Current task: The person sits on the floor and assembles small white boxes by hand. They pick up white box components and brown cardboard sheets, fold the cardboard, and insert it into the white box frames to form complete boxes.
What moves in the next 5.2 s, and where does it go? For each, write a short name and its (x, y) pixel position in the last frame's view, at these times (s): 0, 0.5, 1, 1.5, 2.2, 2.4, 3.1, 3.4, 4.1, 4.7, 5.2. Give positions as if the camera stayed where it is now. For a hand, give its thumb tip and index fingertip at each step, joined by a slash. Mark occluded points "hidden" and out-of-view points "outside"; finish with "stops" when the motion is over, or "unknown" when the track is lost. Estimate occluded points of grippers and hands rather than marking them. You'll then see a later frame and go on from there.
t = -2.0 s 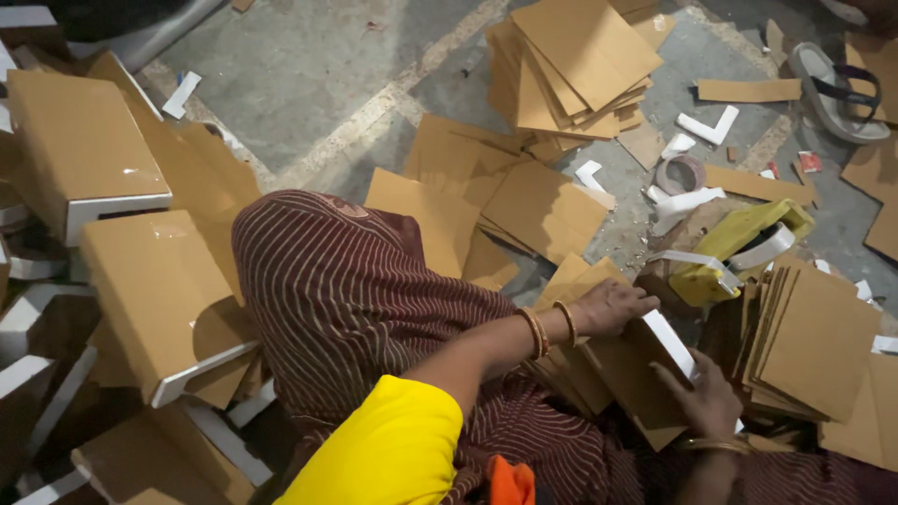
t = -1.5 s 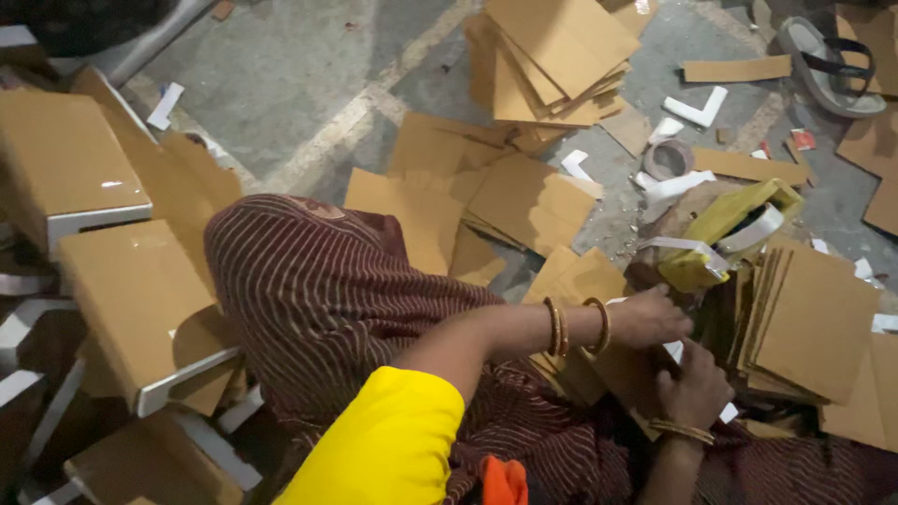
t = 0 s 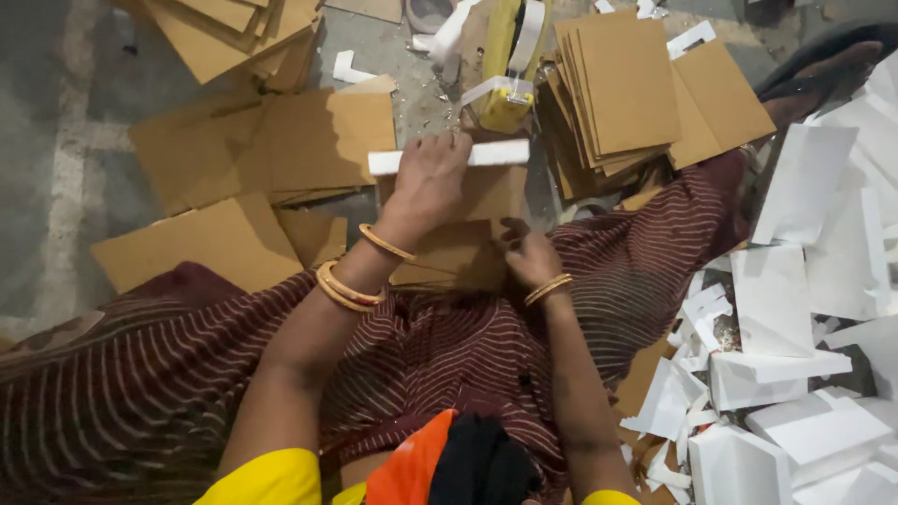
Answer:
white foam corner piece lined with brown cardboard: (456, 185) (453, 188) (453, 183) (453, 183) (454, 188) (450, 187) (457, 199) (487, 209) (506, 199) (523, 195) (524, 192)
left hand: (453, 167)/(462, 142) (453, 171)/(462, 139) (459, 165)/(463, 148) (458, 161)/(466, 141) (458, 164)/(465, 145) (456, 171)/(465, 146) (467, 184)/(478, 164) (457, 175)/(474, 157) (452, 171)/(458, 151) (479, 179)/(486, 162) (484, 179)/(482, 153)
right hand: (504, 249)/(505, 220) (541, 96)/(536, 99) (509, 192)/(505, 188) (511, 188)/(510, 184) (519, 135)/(511, 136) (499, 140)/(495, 136) (517, 163)/(526, 154) (538, 215)/(540, 182) (526, 91)/(521, 95) (490, 192)/(487, 189) (522, 175)/(520, 176)

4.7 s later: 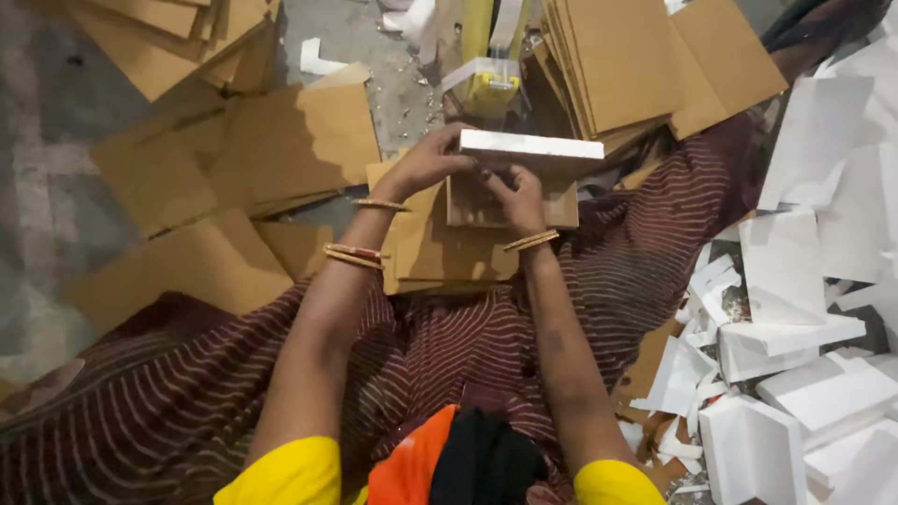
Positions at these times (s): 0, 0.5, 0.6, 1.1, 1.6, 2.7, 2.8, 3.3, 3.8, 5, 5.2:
white foam corner piece lined with brown cardboard: (522, 174) (523, 171) (523, 173) (521, 186) (519, 187) (528, 196) (555, 178) (496, 44) hidden hidden hidden
white L-shaped foam piece: (783, 345) (783, 345) (783, 345) (783, 345) (783, 345) (783, 345) (783, 345) (783, 345) (783, 345) (818, 344) (844, 372)
left hand: (476, 161)/(481, 141) (481, 160)/(477, 133) (473, 162)/(473, 132) (459, 159)/(467, 135) (456, 165)/(463, 141) (493, 160)/(526, 110) (493, 179)/(511, 108) (466, 210)/(458, 160) (472, 199)/(474, 147) (477, 200)/(486, 131) (466, 190)/(472, 122)
right hand: (488, 173)/(484, 169) (520, 153)/(518, 154) (526, 130)/(526, 126) (492, 130)/(492, 127) (525, 128)/(533, 109) (568, 186)/(567, 152) (602, 196)/(614, 167) (565, 173)/(563, 167) (632, 214)/(636, 184) (810, 337)/(826, 356) (827, 392)/(851, 388)

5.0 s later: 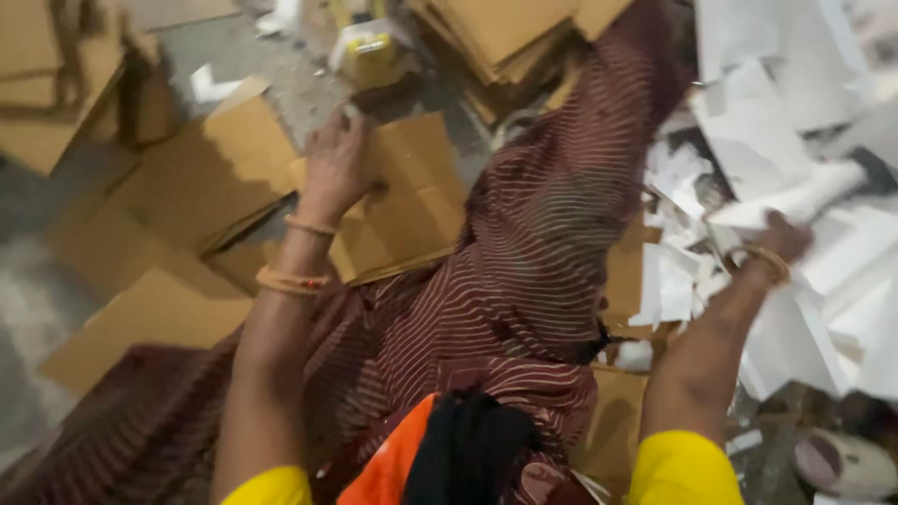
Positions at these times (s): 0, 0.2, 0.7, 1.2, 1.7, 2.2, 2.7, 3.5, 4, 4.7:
white L-shaped foam piece: (786, 201) (809, 219) (406, 178) (399, 203) (386, 184) (382, 186) (381, 179) stops
brown cardboard sheet: (512, 21) (512, 21) (512, 21) (512, 21) (512, 21) (512, 21) (512, 21) (512, 21) outside (423, 92)
creased brown cardboard sheet: (393, 194) (393, 194) (386, 111) (378, 141) (379, 127) (381, 147) (381, 139) (381, 126) stops
left hand: (383, 178)/(357, 107) (372, 172)/(345, 104) (359, 126)/(348, 92) (365, 130)/(354, 130) (379, 179)/(377, 159) (379, 181)/(369, 154) (333, 177)/(315, 146) (394, 171)/(369, 143) stops
right hand: (772, 197)/(798, 210) (795, 246)/(822, 233) (465, 214)/(443, 199) (453, 230)/(409, 201) (434, 223)/(418, 184) (428, 172)/(419, 136) (414, 173)/(425, 112) (500, 37)/(514, 17) (521, 6)/outside (506, 137)/(513, 126)

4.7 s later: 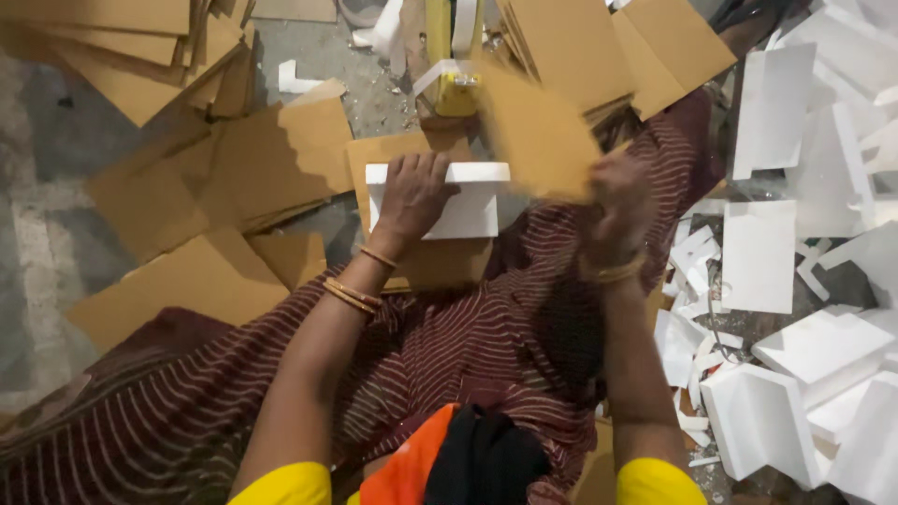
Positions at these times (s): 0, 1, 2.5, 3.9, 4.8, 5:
white L-shaped foam piece: (441, 195) (434, 193) (424, 182) (433, 182) stops
brown cardboard sheet: (540, 133) (458, 253) (430, 226) stops
creased brown cardboard sheet: (448, 144) (440, 149) (441, 154) (432, 170) stops
left hand: (453, 191)/(447, 164) (451, 192)/(437, 168) (435, 192)/(437, 170) (395, 208)/(374, 184) (409, 205)/(379, 177) (408, 205)/(376, 179)
right hand: (588, 189)/(594, 180) (520, 258)/(514, 242) (468, 203)/(473, 158) (444, 204)/(472, 176) (450, 205)/(468, 181) (461, 209)/(480, 180)

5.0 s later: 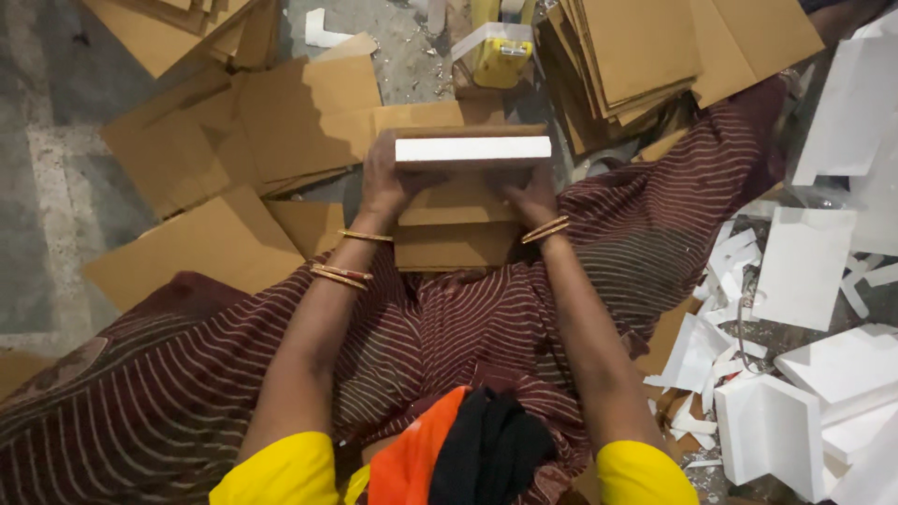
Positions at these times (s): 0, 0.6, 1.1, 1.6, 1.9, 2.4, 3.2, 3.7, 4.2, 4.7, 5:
white L-shaped foam piece: (471, 149) (474, 147) (463, 140) (462, 138) (462, 137) (459, 131) (461, 126) (461, 128) (469, 147) (471, 139) (504, 138)
brown cardboard sheet: (460, 195) (460, 193) (458, 183) (470, 184) (469, 182) (467, 181) (469, 180) (470, 180) (473, 192) (477, 187) (493, 181)
creased brown cardboard sheet: (471, 132) (475, 133) (485, 123) (486, 123) (488, 121) hidden hidden (484, 112) hidden hidden hidden
left hand: (446, 173)/(415, 143) (434, 165)/(412, 140) (480, 156)/(473, 126) (469, 149)/(470, 126) (476, 156)/(472, 127) (479, 150)/(469, 123) (471, 152)/(470, 122) (465, 159)/(470, 124) (476, 154)/(482, 130) (473, 151)/(480, 131) (458, 146)/(475, 120)
right hand: (498, 183)/(521, 154) (488, 172)/(518, 152) (495, 168)/(509, 147) (536, 158)/(532, 123) (534, 32)/(526, 32) (519, 143)/(517, 141) (530, 156)/(536, 136) (516, 81)/(533, 41) (523, 138)/(510, 99) (548, 141)/(552, 124) (554, 169)/(550, 136)

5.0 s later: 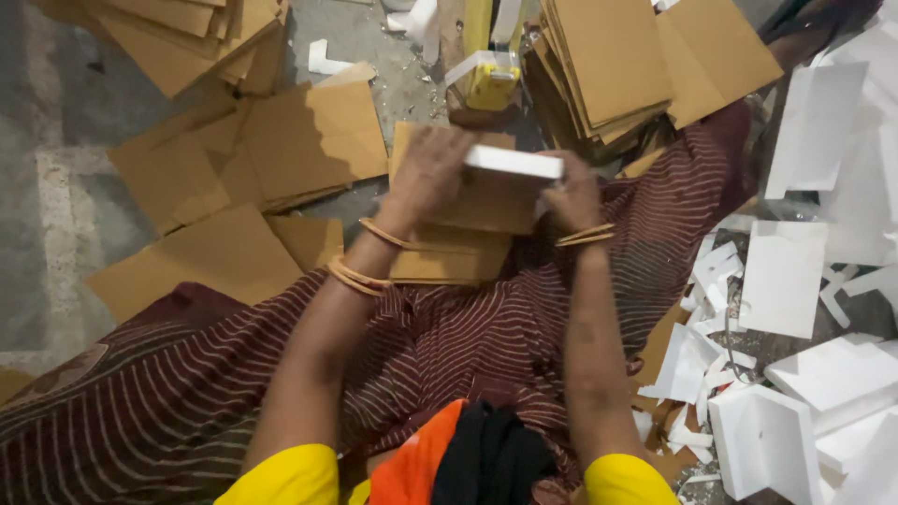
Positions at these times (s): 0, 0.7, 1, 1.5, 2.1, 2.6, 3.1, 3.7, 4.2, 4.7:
white L-shaped foam piece: (498, 160) (510, 148) (536, 144) (540, 140) (538, 143) (534, 133) (536, 150) (533, 158) stops
brown cardboard sheet: (488, 201) (502, 190) (532, 186) (534, 182) (531, 181) (510, 179) (510, 191) (513, 198) stops
left hand: (454, 168)/(470, 143) (443, 153)/(455, 128) (474, 149)/(477, 126) (481, 150)/(488, 128) (492, 153)/(483, 126) (476, 152)/(478, 124) (464, 157)/(472, 124) (460, 169)/(469, 143) (467, 172)/(470, 142) (501, 170)/(492, 105)
right hand: (546, 188)/(541, 157) (506, 67)/(507, 70) (484, 174)/(483, 161) (491, 167)/(487, 162) (498, 171)/(483, 173) (510, 109)/(518, 99) (506, 118)/(512, 113) (502, 141)/(508, 130) (519, 181)/(523, 147) (525, 182)/(525, 147)

